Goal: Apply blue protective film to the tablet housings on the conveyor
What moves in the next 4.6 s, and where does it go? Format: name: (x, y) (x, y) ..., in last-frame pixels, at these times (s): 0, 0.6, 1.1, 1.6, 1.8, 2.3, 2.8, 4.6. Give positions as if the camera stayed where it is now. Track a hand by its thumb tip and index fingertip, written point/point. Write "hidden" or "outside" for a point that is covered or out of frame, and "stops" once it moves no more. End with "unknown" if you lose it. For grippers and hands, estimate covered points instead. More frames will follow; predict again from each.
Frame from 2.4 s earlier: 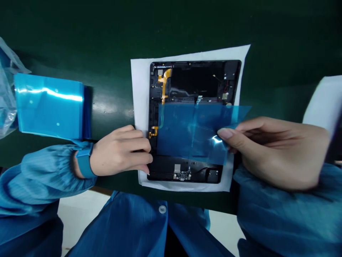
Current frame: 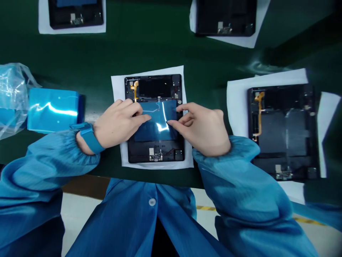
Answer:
blue protective film: (156, 121) (157, 120) (154, 120) (154, 119) (155, 121) (153, 120) (155, 121) outside
black tablet housing: (155, 119) (155, 119) (155, 119) (155, 119) (155, 119) (155, 119) (155, 119) outside
white liner sheet: (152, 119) (152, 119) (152, 119) (152, 119) (152, 119) (152, 119) (152, 119) outside
black tablet housing: (226, 11) (226, 11) (226, 11) (226, 11) (226, 11) (226, 11) (226, 11) outside
left hand: (142, 120)/(148, 117) (153, 122)/(173, 121) (135, 141)/(132, 101) (135, 145)/(132, 100) (134, 149)/(132, 100) (133, 146)/(132, 98) (132, 146)/(132, 99) outside
right hand: (169, 120)/(173, 112) (181, 112)/(182, 108) (144, 136)/(142, 117) (141, 152)/(139, 127) (144, 136)/(150, 109) (150, 126)/(157, 103) (169, 149)/(169, 125) outside/(219, 3)

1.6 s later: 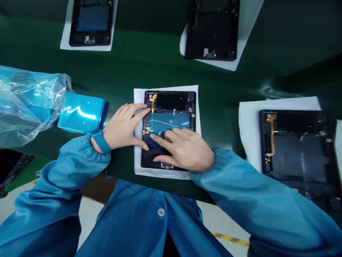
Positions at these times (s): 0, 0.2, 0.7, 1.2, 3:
blue protective film: (168, 128) (169, 130) (167, 129) (168, 130) (240, 29)
black tablet housing: (169, 129) (169, 129) (169, 129) (169, 129) (249, 27)
white liner sheet: (167, 131) (167, 131) (167, 131) (167, 131) (244, 31)
black tablet housing: (213, 26) (213, 26) (213, 26) (213, 26) outside
left hand: (148, 151)/(150, 110) (146, 154)/(150, 109) (145, 152)/(149, 108) (144, 151)/(149, 108) (139, 23)/(138, 20)
right hand: (154, 158)/(153, 134) (158, 143)/(165, 119) (165, 134)/(172, 114) (181, 158)/(182, 135) (246, 10)/(234, 36)

